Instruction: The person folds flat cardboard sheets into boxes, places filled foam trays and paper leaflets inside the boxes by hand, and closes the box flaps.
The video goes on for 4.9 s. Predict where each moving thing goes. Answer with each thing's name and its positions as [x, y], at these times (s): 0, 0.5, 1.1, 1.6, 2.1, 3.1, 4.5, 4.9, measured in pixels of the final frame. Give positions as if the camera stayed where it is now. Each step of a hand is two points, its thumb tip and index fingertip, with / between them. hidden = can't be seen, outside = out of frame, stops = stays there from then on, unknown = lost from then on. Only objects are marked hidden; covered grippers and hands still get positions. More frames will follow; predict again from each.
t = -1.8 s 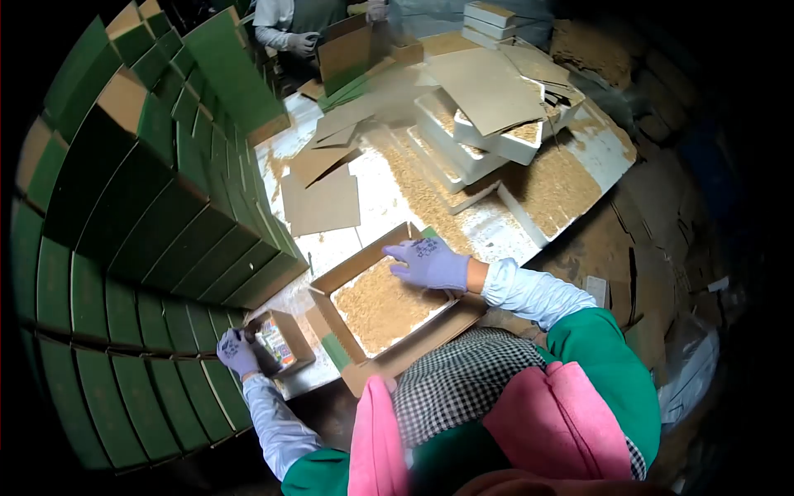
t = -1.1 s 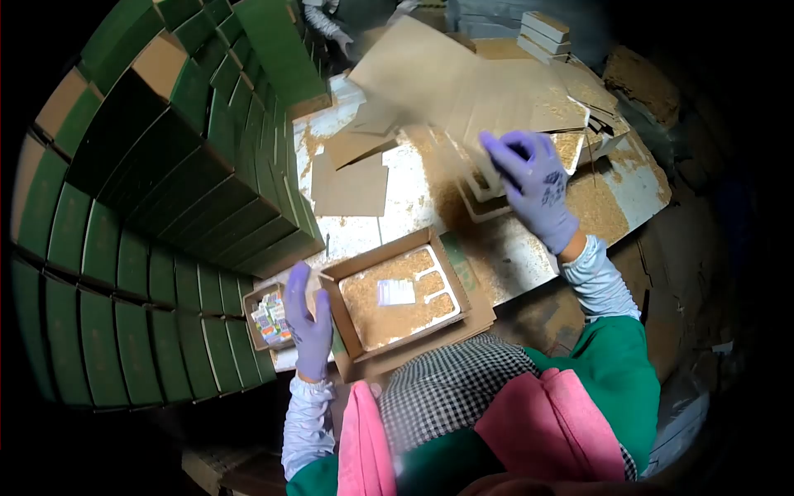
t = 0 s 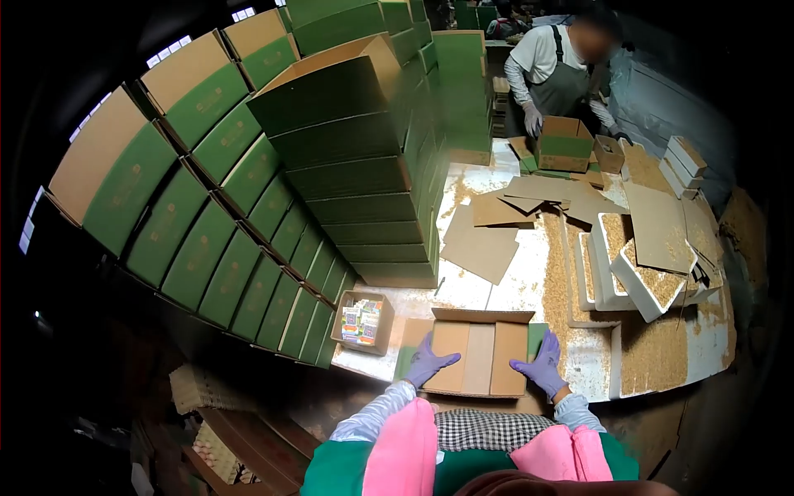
green and brown cardboard box: [479, 355] [546, 106] [321, 49] hidden hidden hidden hidden hidden
cardboard liner sheet: [479, 358] [548, 80] hidden hidden hidden hidden hidden hidden
green and brown cardboard box: [411, 347] [411, 347] [411, 347] [474, 364] [526, 339] [511, 355] [488, 346] [454, 343]
filled foam tray: hidden hidden hidden hidden hidden hidden [604, 376] [515, 341]
left hand: [461, 355]/[441, 333] [278, 116]/[243, 119] [280, 108]/[265, 119] [410, 414]/[408, 372] [417, 318]/[427, 309] [496, 358]/[501, 330] [443, 328]/[428, 311] [447, 313]/[442, 301]
right hand: [516, 359]/[549, 330] [606, 152]/[583, 139] [385, 35]/[402, 37] [506, 418]/[544, 389] [568, 315]/[573, 296] [560, 333]/[568, 328] [629, 402]/[621, 392] [561, 336]/[574, 323]

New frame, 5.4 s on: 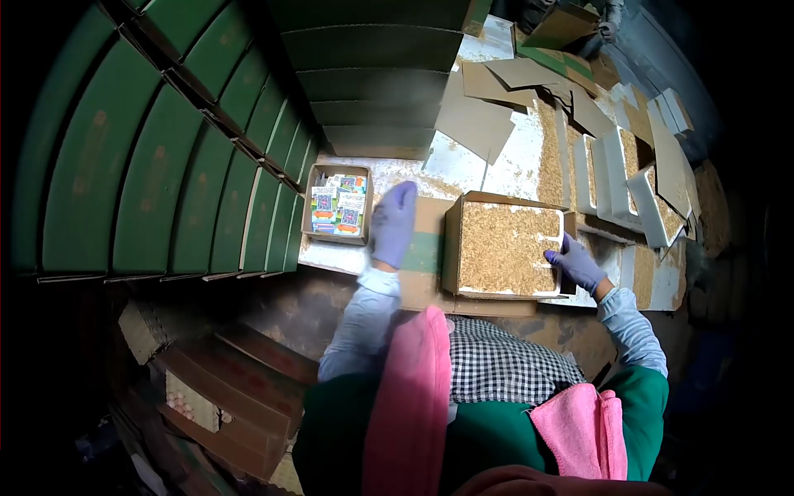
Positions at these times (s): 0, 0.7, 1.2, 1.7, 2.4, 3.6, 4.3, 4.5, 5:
green and brown cardboard box: [506, 246] [506, 246] [530, 248] [512, 245] [502, 241] hidden hidden hidden hidden
paper leaflet: hidden [359, 185] [537, 283] hidden hidden hidden hidden hidden hidden
cardboard liner sheet: [667, 161] [667, 161] [672, 162] [506, 247] [491, 245] hidden hidden hidden hidden
stack of green boxes: [372, 74] [372, 74] [372, 74] [372, 74] [372, 74] outside [366, 39] outside outside
left hand: [412, 190]/[409, 187] [355, 188]/[351, 189] [502, 229]/[502, 210] [493, 278]/[486, 258] [481, 253]/[456, 226] unknown
right hand: [545, 252]/[551, 238] [636, 209]/[649, 195] [673, 193]/[674, 186] [531, 285]/[533, 276] [549, 256]/[551, 228] [495, 24]/[478, 20] [418, 94]/[393, 110] [417, 111]/[397, 135] [511, 312]/[542, 281]

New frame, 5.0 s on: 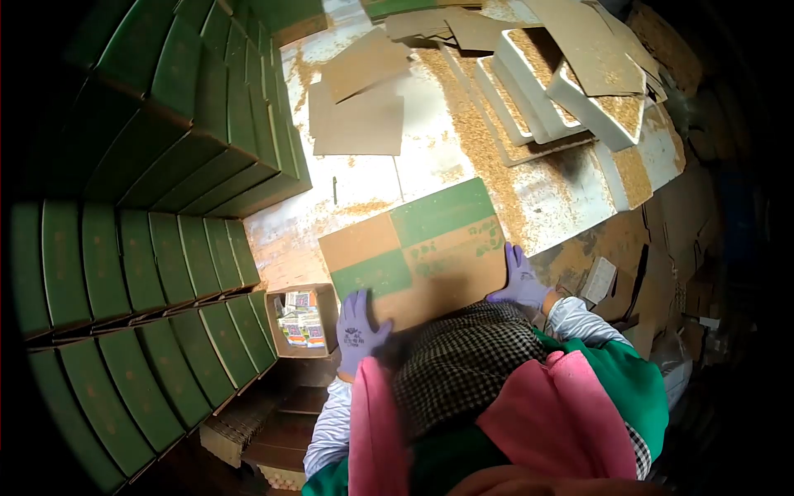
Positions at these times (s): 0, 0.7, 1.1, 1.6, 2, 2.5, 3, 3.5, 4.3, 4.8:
green and brown cardboard box: [416, 254] [495, 238] [527, 228] [538, 249] [500, 250] [448, 249] [458, 253] [452, 247] [431, 228] [471, 230]
pile of cardboard sheets: [589, 47] [589, 47] [589, 47] [589, 47] [589, 47] [589, 47] [589, 18] [621, 46] stops
filled foam tray: [602, 102] [602, 102] [602, 102] [602, 102] [602, 102] [602, 102] [602, 102] [601, 80] [532, 220] [473, 230]
left hand: [390, 325]/[360, 292] [444, 326]/[390, 308] [429, 247]/[406, 215] [473, 266]/[475, 239] [488, 276]/[471, 233] [372, 283]/[342, 259] [400, 287]/[367, 261] [396, 287]/[362, 263] [408, 217]/[382, 200] [405, 237]/[390, 212]
right hand: [490, 294]/[510, 244] [546, 265]/[552, 219] [524, 160]/[509, 139] [555, 190]/[557, 161] [528, 214]/[529, 182] [415, 349]/[407, 313] [563, 17]/[562, 10] [654, 62]/[662, 46] [600, 195]/[569, 178] [496, 212]/[468, 186]

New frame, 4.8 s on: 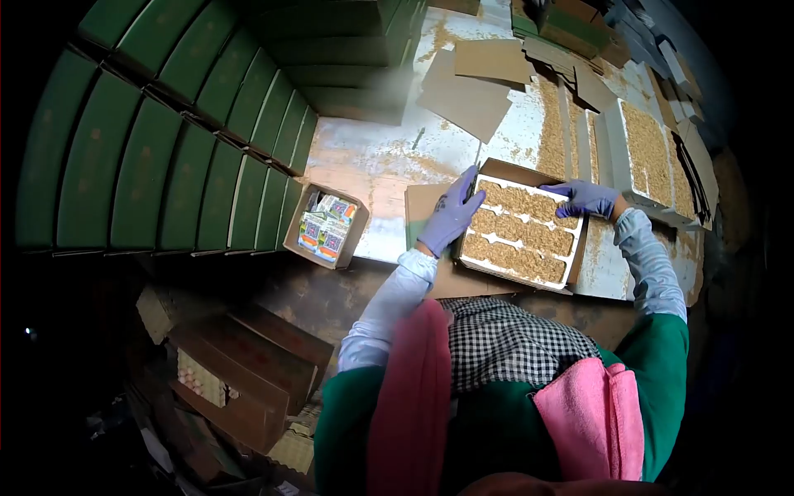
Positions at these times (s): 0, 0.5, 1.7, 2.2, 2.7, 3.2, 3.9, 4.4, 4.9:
green and brown cardboard box: [524, 227] [523, 226] [523, 226] [525, 224] [459, 160] [359, 139] [398, 147] stops
cardboard liner sheet: hidden hidden [539, 225] [529, 225] [442, 160] [357, 141] [383, 148] stops
green and brown cardboard box: [434, 223] [434, 223] [434, 223] [434, 223] [434, 223] [434, 223] [589, 209] [549, 249] [564, 247]
left hand: [478, 195]/[475, 171] [331, 236]/[317, 231] [496, 179]/[490, 161] [500, 230]/[471, 192] [425, 254]/[407, 234] [438, 282]/[429, 258] [482, 258]/[470, 221] [526, 293]/[539, 255] [542, 236]/[532, 227]
right hand: [556, 218]/[542, 189] [536, 215]/[538, 205] [509, 262]/[503, 246] [535, 256]/[543, 223] [504, 174]/[493, 170] [394, 139]/[407, 129] [643, 200]/[649, 188] [562, 217]/[600, 181] [585, 283]/[598, 254]

